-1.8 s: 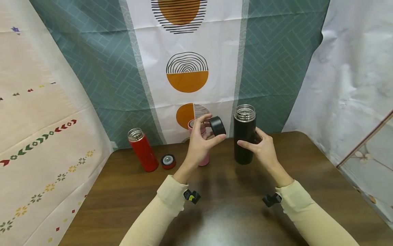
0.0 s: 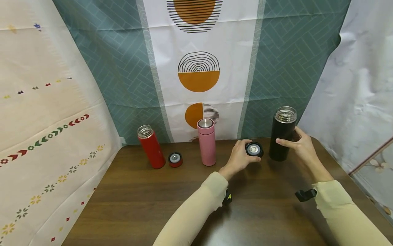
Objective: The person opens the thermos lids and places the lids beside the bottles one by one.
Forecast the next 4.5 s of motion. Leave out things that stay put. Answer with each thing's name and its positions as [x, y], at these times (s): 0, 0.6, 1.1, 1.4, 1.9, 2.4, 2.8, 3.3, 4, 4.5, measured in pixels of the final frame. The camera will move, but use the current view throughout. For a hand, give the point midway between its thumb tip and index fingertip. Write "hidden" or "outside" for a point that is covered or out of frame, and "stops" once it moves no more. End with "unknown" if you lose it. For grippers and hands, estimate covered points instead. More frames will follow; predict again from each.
black thermos bottle: [282, 135] [285, 139] [285, 141] stops
black thermos lid: [254, 150] [260, 157] [259, 158] [260, 159] [261, 160] [261, 159] [262, 159] [259, 161] stops
left hand: [255, 150] [260, 157] [258, 158] [259, 159] [261, 160] [261, 159] [261, 155] [258, 148] [255, 139] [251, 131]
right hand: [279, 132] [283, 134] [282, 136] [283, 138] [284, 139] [285, 138] [286, 135] [296, 124] [296, 118] [286, 117]

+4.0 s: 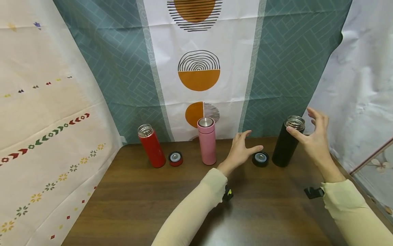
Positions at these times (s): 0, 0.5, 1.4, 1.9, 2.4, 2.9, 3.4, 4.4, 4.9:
left hand: [255, 138] [251, 130] [232, 126] [209, 123] [195, 125] [193, 128] [193, 131] [198, 136] [201, 135]
right hand: [297, 118] [287, 116] [259, 123] [244, 126] [235, 130] [228, 132] [226, 133] [219, 131] [216, 129]

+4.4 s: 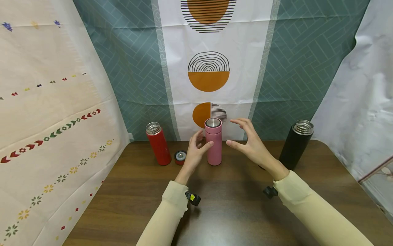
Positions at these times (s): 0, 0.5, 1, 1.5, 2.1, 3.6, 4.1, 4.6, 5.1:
left hand: [205, 136] [208, 135] [210, 135] [212, 138] [214, 139] [213, 140] [216, 142] stops
right hand: [227, 132] [224, 130] [224, 129] [223, 128] [222, 128] [215, 124] [213, 124] stops

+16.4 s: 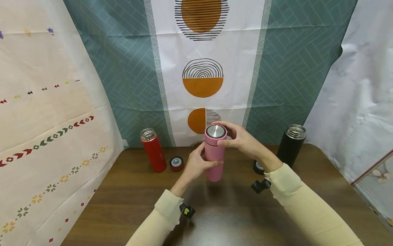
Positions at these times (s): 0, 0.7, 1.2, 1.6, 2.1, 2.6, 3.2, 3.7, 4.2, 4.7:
pink thermos bottle: [214, 158] [215, 159] [215, 159] [215, 159] [215, 159] [214, 159] [214, 159] [213, 160] [212, 164] [209, 165]

